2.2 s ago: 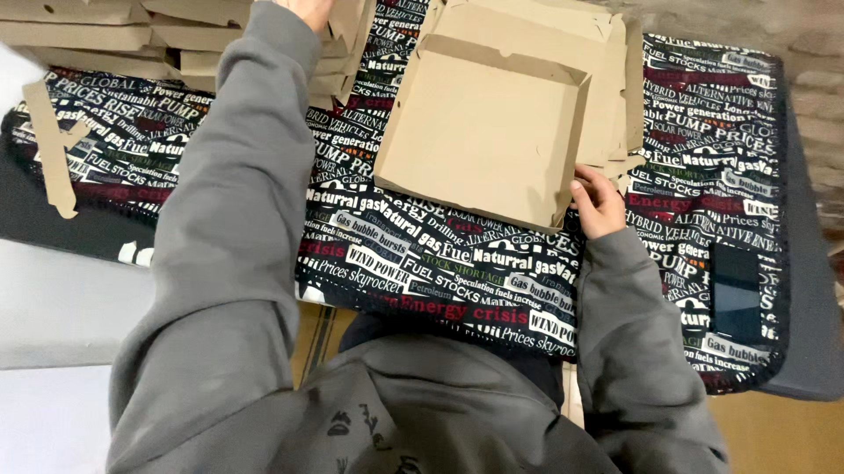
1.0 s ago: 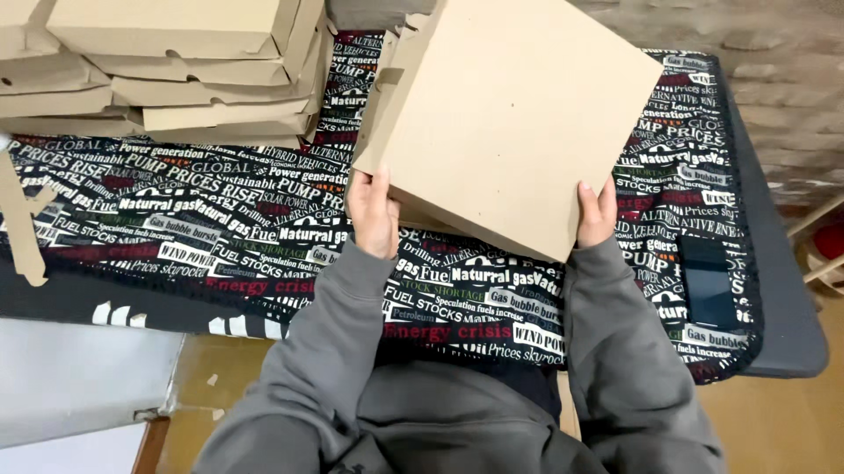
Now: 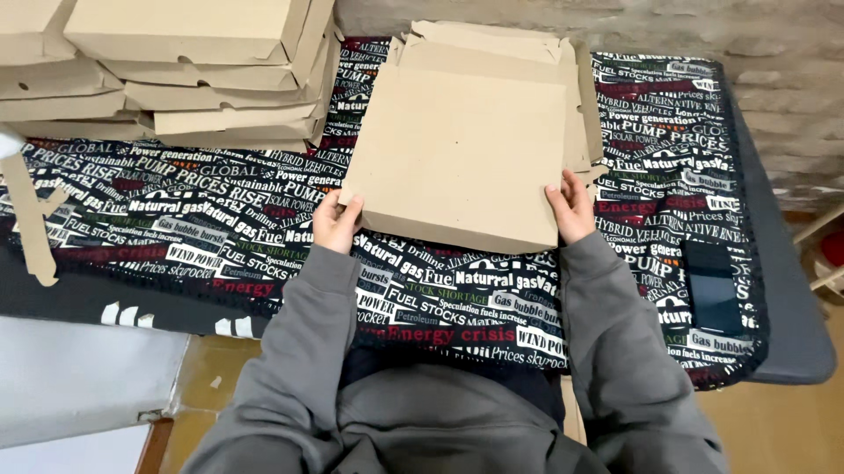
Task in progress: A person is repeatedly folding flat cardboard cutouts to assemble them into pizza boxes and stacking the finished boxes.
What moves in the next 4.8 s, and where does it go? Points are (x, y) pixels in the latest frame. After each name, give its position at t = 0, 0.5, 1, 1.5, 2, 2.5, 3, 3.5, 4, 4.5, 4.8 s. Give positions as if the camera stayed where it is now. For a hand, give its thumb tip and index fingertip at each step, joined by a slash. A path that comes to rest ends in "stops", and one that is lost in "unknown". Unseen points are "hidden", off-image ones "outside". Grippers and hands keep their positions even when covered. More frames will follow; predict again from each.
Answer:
brown cardboard box lid: (456, 151) (462, 157) (463, 167) (446, 184) (433, 200) (436, 206) (430, 191) (426, 191) (431, 185) (462, 173) (476, 181)
left hand: (358, 194)/(357, 189) (362, 193)/(365, 194) (322, 186)/(356, 177) (332, 144)/(324, 130) (311, 141)/(320, 130) (287, 144)/(323, 122) (323, 142)/(316, 130) (319, 141)/(320, 131) (314, 140)/(322, 133) (324, 139)/(336, 135) (352, 158)/(353, 131)
right hand: (549, 185)/(564, 169) (555, 177)/(562, 179) (551, 188)/(557, 184) (546, 200)/(540, 195) (538, 197)/(539, 190) (541, 199)/(542, 193) (545, 201)/(532, 182) (546, 191)/(542, 175) (557, 188)/(556, 177) (587, 169)/(591, 161) (596, 174)/(614, 173)

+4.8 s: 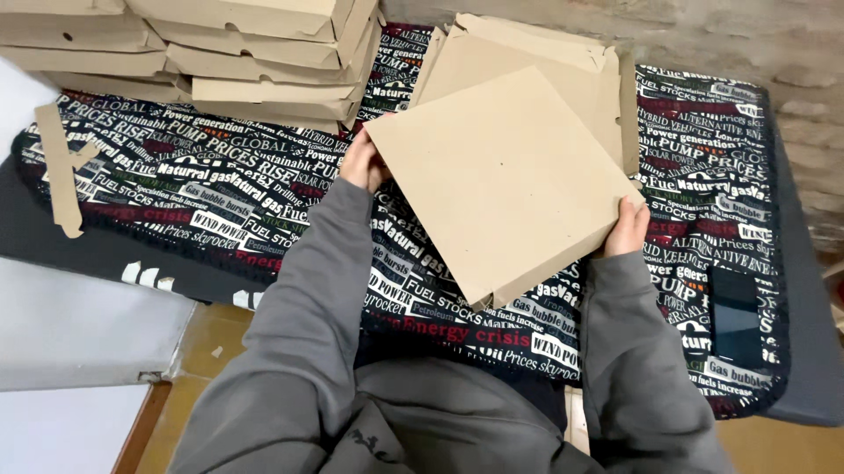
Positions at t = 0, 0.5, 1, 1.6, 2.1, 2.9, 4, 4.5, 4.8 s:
brown cardboard box lid: (501, 182) (496, 182) (522, 170) (527, 185) (529, 178) (520, 197) outside outside outside
left hand: (380, 145)/(384, 117) (363, 137)/(382, 111) (379, 136)/(395, 120) (426, 179)/(430, 149) (433, 181)/(431, 142) (429, 263)/(439, 221) outside outside outside
right hand: (623, 188)/(641, 188) (616, 193)/(631, 188) (639, 187)/(652, 180) (643, 178)/(614, 177) (656, 192)/(621, 183) (671, 160)/(617, 143) (532, 210)/(531, 183) (532, 214)/(523, 196) (526, 217)/(522, 200)

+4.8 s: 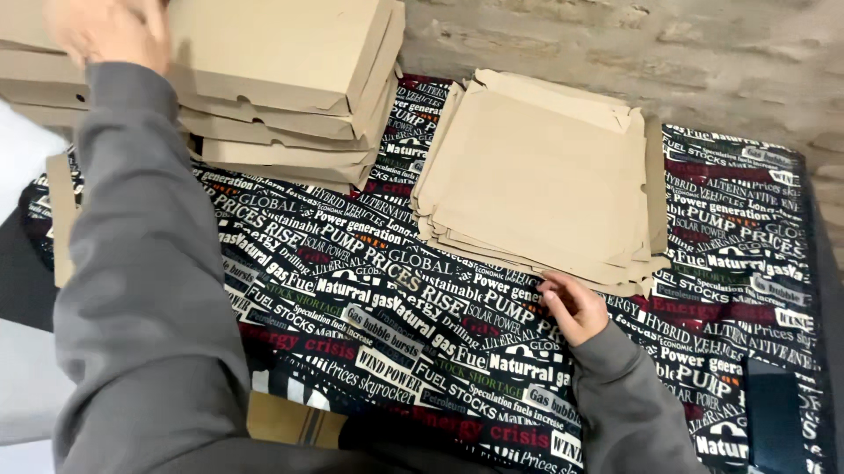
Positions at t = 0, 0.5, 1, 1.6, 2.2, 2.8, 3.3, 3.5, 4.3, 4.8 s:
brown cardboard box lid: (541, 174) (554, 175) (555, 183) (536, 206) (537, 200) (554, 212) (529, 202) (515, 209) (519, 202) (500, 213)
left hand: outside (423, 212)/(429, 201) (436, 202)/(438, 201) (434, 237)/(436, 235) (434, 236)/(439, 231) (438, 241)/(435, 235) (444, 242)/(435, 237) (477, 266)/(469, 260) (386, 220)/(397, 198) (411, 237)/(412, 233)
right hand: (550, 295)/(546, 274) (581, 282)/(587, 267) (596, 266)/(597, 262) (593, 263)/(593, 260) (585, 265)/(584, 262) (624, 264)/(626, 252) (612, 264)/(624, 248) (554, 289)/(571, 254) (575, 269)/(580, 264) (579, 267)/(582, 262)

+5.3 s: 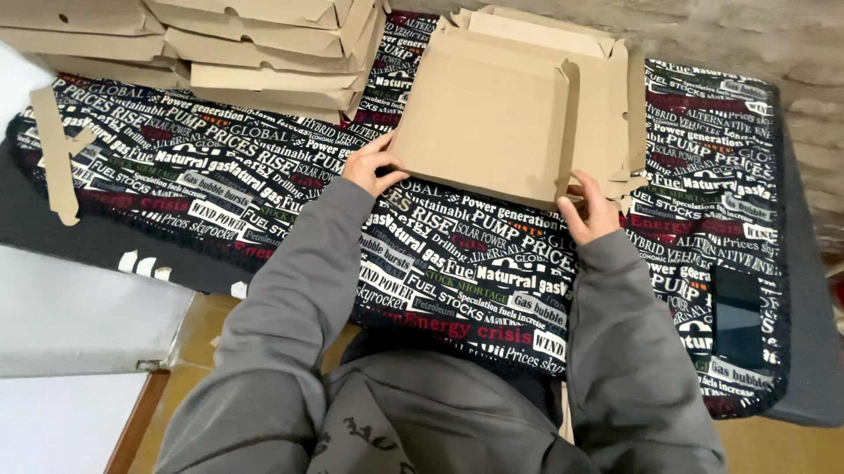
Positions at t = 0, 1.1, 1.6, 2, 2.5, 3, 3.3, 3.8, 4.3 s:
brown cardboard box lid: (485, 116) (488, 233) (491, 229) (493, 227) (451, 205) (284, 27) outside (276, 2) (276, 2)
brown cardboard box base: (596, 112) (596, 112) (596, 112) (596, 112) (596, 112) (596, 112) (596, 112) (538, 106) (538, 107)
left hand: (407, 172)/(405, 163) (370, 282)/(367, 279) (371, 281)/(367, 278) (372, 282)/(370, 279) (357, 293)/(356, 288) (286, 124)/(262, 123) (339, 30)/outside (433, 149)/(436, 139) (426, 156)/(435, 146)
right hand: (560, 200)/(571, 173) (613, 173)/(610, 161) (612, 187)/(595, 163) (653, 180)/(619, 157) (609, 176)/(601, 168) (589, 182)/(589, 174) (584, 184)/(583, 175) (577, 191)/(580, 178) (576, 192)/(581, 177)

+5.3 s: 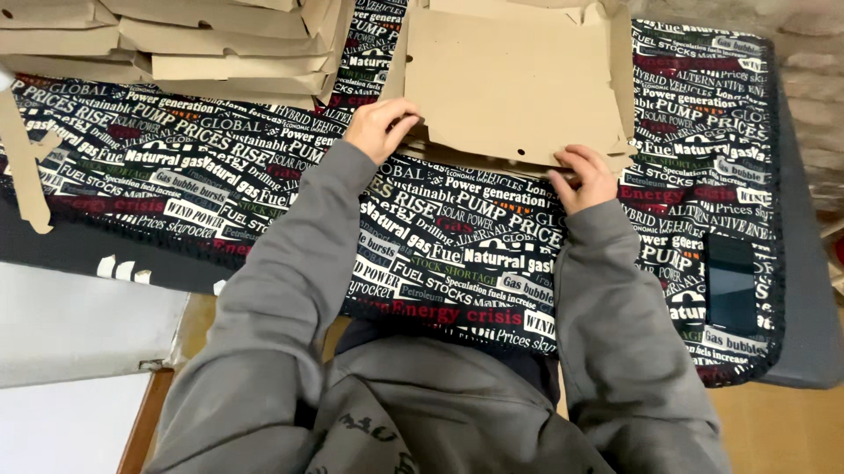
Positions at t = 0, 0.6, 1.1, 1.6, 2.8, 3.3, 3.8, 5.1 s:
brown cardboard box base: (512, 82) (510, 98) (513, 101) (510, 86) (473, 104) (482, 99) (490, 105) (485, 179)
left hand: (416, 119)/(421, 116) (426, 154)/(429, 152) (438, 165)/(435, 142) (413, 142)/(411, 139) (506, 219)/(495, 218) (511, 209)/(502, 202) (505, 224)/(495, 224) (369, 214)/(367, 175)
right hand: (550, 170)/(557, 152) (557, 163)/(556, 158) (547, 170)/(546, 163) (652, 144)/(649, 134) (520, 190)/(531, 177) (515, 194)/(525, 181) (580, 153)/(604, 138) (621, 142)/(610, 136)

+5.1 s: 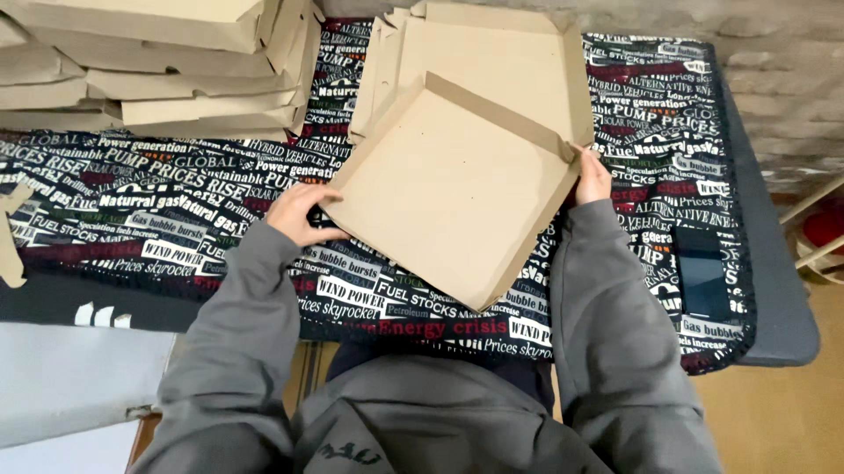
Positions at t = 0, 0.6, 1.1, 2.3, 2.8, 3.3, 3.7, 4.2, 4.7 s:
brown cardboard box lid: (158, 21) (158, 21) (158, 21) hidden hidden hidden (537, 139) (480, 187) (462, 178)
brown cardboard box base: (455, 191) (468, 184) (461, 187) (464, 180) (458, 178) (458, 178) (460, 205) (462, 240) (464, 274)
left hand: (345, 234)/(340, 197) (381, 254)/(345, 238) (377, 267)/(359, 240) (365, 253)/(362, 237) unknown
right hand: (580, 145)/(571, 140) (598, 145)/(570, 129) (551, 159)/(553, 143) (555, 157)/(564, 139) (564, 153)/(567, 141) (613, 143)/(625, 125) (626, 244)/(650, 213) (556, 258)/(572, 245) (547, 239)/(566, 231)

